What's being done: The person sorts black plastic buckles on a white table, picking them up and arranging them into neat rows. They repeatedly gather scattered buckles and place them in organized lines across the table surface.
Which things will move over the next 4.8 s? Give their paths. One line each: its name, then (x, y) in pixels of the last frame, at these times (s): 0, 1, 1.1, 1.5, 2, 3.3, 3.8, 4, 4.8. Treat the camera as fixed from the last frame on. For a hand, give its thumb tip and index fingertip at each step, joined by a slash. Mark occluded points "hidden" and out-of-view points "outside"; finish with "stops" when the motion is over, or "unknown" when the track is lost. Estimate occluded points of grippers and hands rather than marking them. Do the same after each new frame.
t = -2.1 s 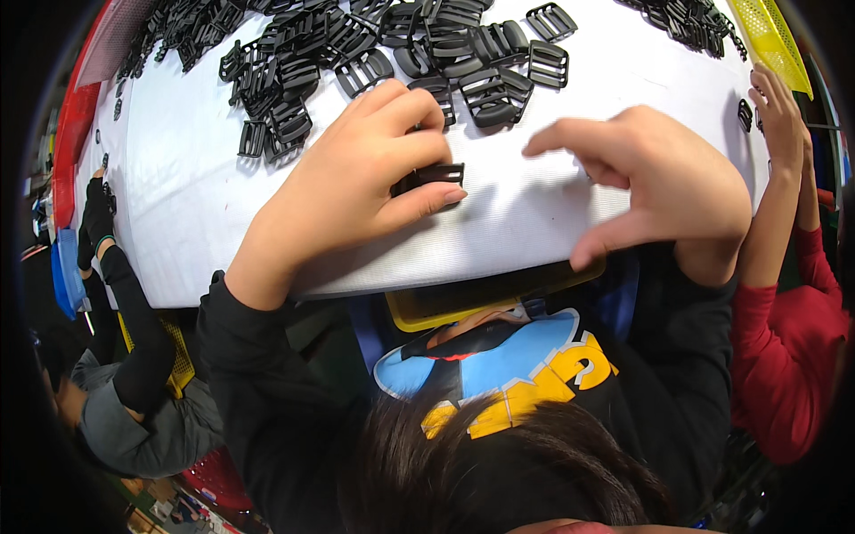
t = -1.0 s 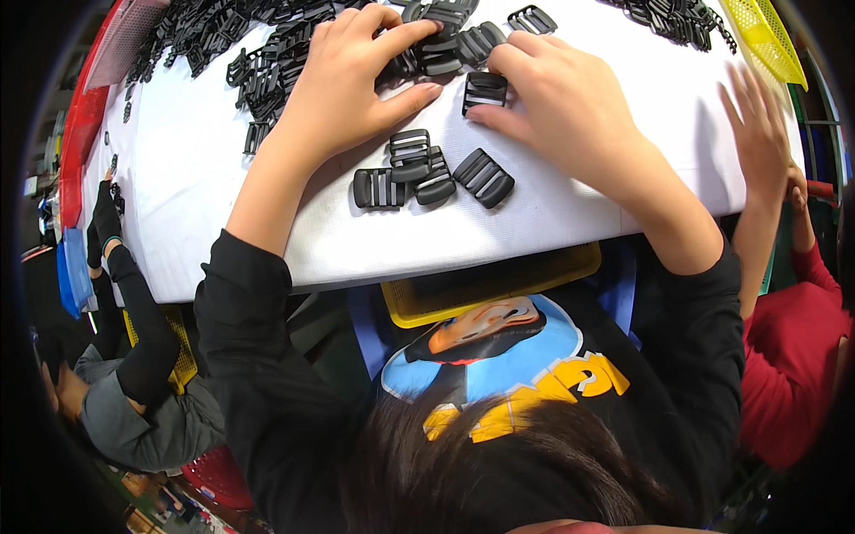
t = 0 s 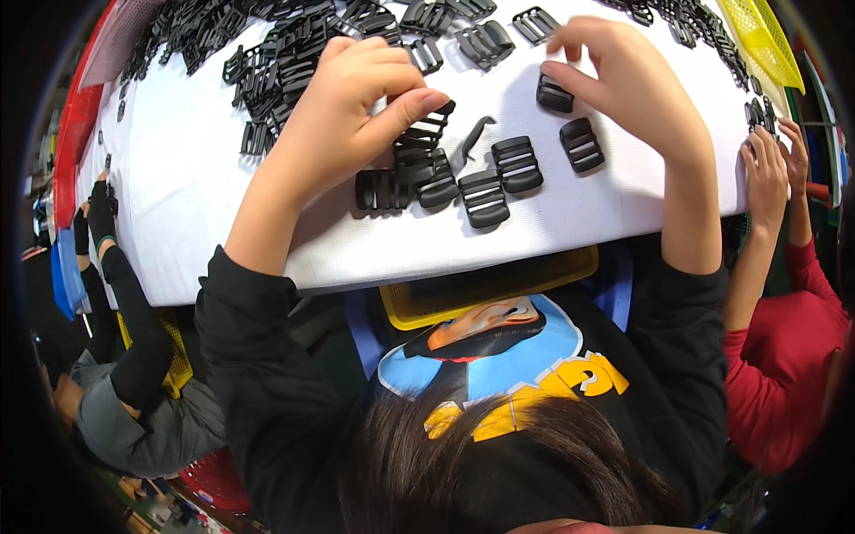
black plastic buckle: hidden (514, 72) (514, 72) (525, 94) (515, 120) stops
left hand: (430, 105)/(405, 103) (419, 88)/(419, 55) (410, 86)/(408, 54) (386, 85)/(369, 63) (335, 100)/(369, 71) (390, 114)/(381, 70) (374, 74)/(362, 53) (373, 70)/(370, 45) (422, 82)/(417, 4)
right hand: (550, 62)/(557, 46) (562, 69)/(574, 35) (556, 65)/(570, 35) (519, 118)/(524, 68) (543, 37)/(542, 5) (478, 26)/outside (500, 39)/(514, 31) (501, 28)/(510, 19) (512, 21)/outside

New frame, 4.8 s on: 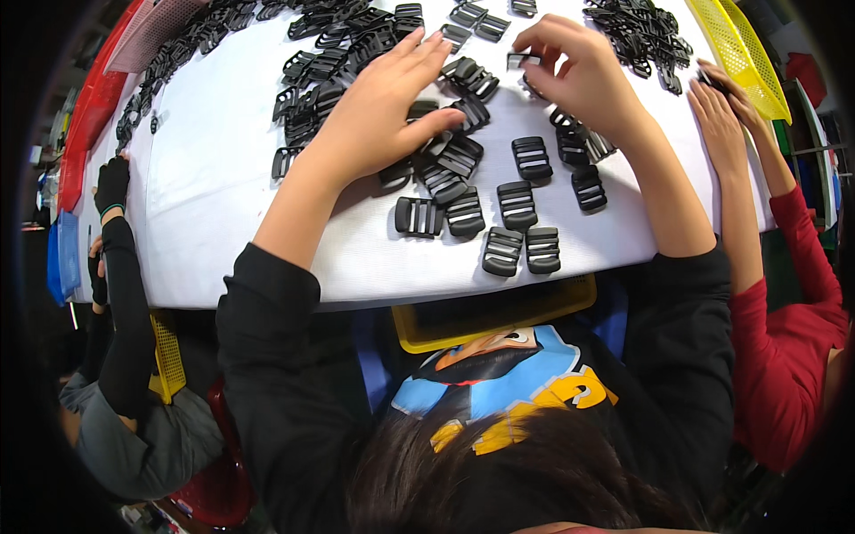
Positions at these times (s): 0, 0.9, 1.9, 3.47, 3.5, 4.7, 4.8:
left hand: (451, 122)/(453, 53) (431, 119)/(441, 94) (453, 67)/(447, 40) (411, 98)/(393, 80) (413, 109)/(404, 81) (348, 161)/(339, 133) (359, 172)/(344, 138)
right hand: (529, 75)/(517, 50) (479, 25)/(489, 6) (462, 7)/outside outside (446, 0)/outside (393, 146)/(366, 117) (400, 151)/(372, 125)

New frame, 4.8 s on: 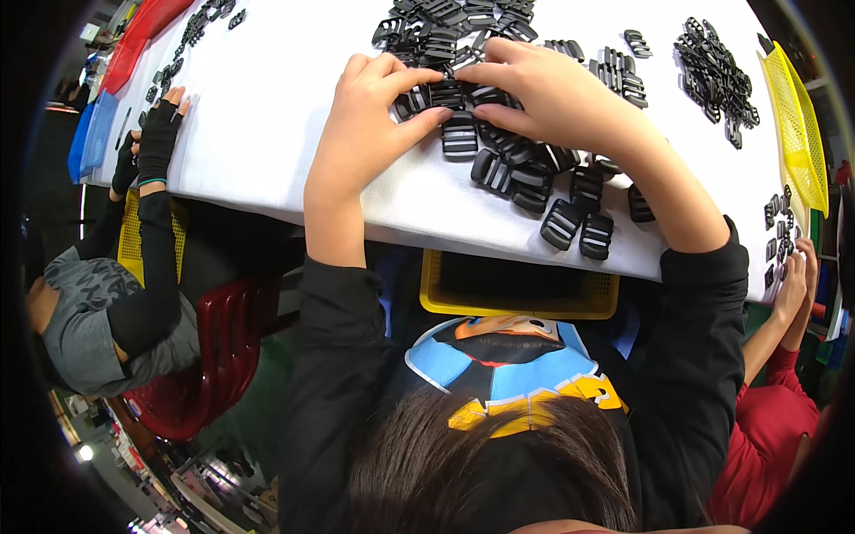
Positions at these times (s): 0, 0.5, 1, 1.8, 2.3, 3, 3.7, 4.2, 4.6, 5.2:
black plastic buckle: hidden (373, 80) (412, 92) (394, 121) (394, 121) hidden hidden hidden hidden hidden
black plastic buckle: hidden hidden hidden hidden hidden hidden hidden hidden (520, 84) (227, 123)
left hand: (441, 115)/(436, 80) (424, 144)/(436, 118) (412, 94)/(390, 85) (369, 78)/(348, 55) (375, 93)/(365, 82) (426, 92)/(426, 72) (499, 117)/(525, 75) (502, 114)/(525, 74) (502, 109)/(514, 64) (244, 119)/(220, 122)
right hand: (486, 108)/(467, 77) (500, 82)/(493, 78) (485, 68)/(505, 58) (528, 66)/(535, 64) (538, 86)/(538, 74) (537, 49)/(523, 24) (549, 18)/(541, 10) (546, 12)/(538, 11) (548, 12)/(544, 11) (559, 20)/(555, 14)

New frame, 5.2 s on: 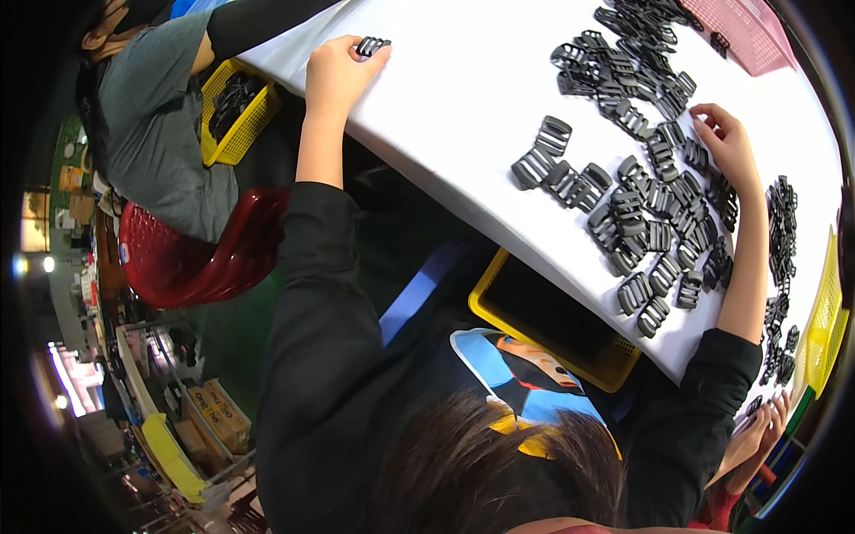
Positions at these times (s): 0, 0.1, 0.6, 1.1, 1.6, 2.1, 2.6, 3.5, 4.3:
black plastic buckle: (371, 47) (368, 50) (331, 54) (330, 50) hidden hidden hidden hidden hidden
left hand: (391, 52)/(364, 42) (384, 54)/(357, 46) (350, 52)/(326, 48) (358, 64)/(348, 50) (534, 162)/(533, 115) (529, 153)/(524, 114) (605, 194)/(596, 136) (562, 350)/(586, 307) (579, 309)/(592, 282)
right hand: (695, 122)/(693, 114) (695, 122)/(693, 113) (695, 124)/(693, 115) (693, 122)/(692, 113) (697, 123)/(693, 116) (699, 128)/(694, 118) (693, 224)/(725, 180) (682, 187)/(701, 149) (684, 202)/(697, 166)

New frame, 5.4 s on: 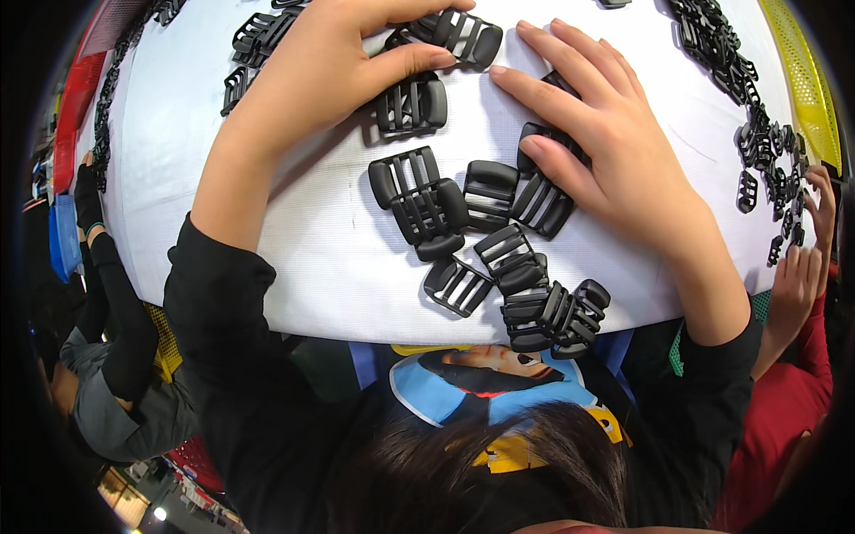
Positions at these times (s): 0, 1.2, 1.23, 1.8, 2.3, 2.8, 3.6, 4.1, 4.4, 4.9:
black plastic buckle: (468, 39) (148, 254) (148, 254) (142, 256) (135, 285) (135, 285) (135, 285) hidden hidden hidden
bunch of black buckles: (494, 240) (494, 240) (494, 240) (494, 240) (494, 240) (494, 240) (494, 240) (494, 240) (508, 217) (457, 302)
left hand: (428, 58)/(459, 5) (162, 243)/(148, 246) (161, 242)/(149, 244) (160, 258)/(156, 242) (193, 263)/(180, 243) (376, 274)/(376, 272) (372, 276)/(375, 271) (375, 273)/(369, 268) (353, 304)/(207, 223) (468, 317)/(449, 235)
right hand: (543, 135)/(504, 73) (575, 95)/(543, 45) (574, 95)/(544, 45) (563, 92)/(543, 38) (579, 96)/(548, 39) (581, 97)/(547, 47) (581, 103)/(548, 54) (584, 108)/(559, 45) (504, 168)/(491, 86) (475, 358)/(444, 320)

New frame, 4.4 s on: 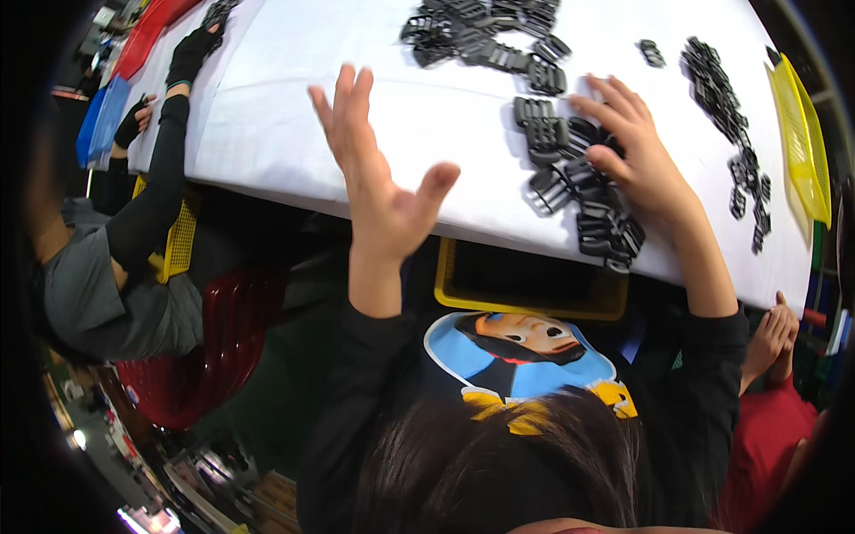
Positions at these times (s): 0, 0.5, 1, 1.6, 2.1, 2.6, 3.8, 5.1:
bunch of black buckles: (581, 176) (537, 228) hidden hidden hidden hidden hidden hidden
black plastic buckle: (545, 77) (545, 77) (545, 77) (545, 77) (547, 125) (546, 120) (537, 99) (537, 99)
left hand: (483, 178)/(388, 79) (533, 256)/(543, 174) (538, 321)/(562, 236) (405, 153)/(389, 118) (399, 152)/(380, 121) (406, 150)/(391, 123) (480, 143)/(412, 57) (450, 42)/(434, 9)
right hand: (579, 151)/(578, 100) (537, 287)/(527, 236) (564, 121)/(548, 84) (576, 130)/(562, 95) (563, 166)/(555, 152) (546, 144)/(563, 118) outside (614, 125)/(614, 109)

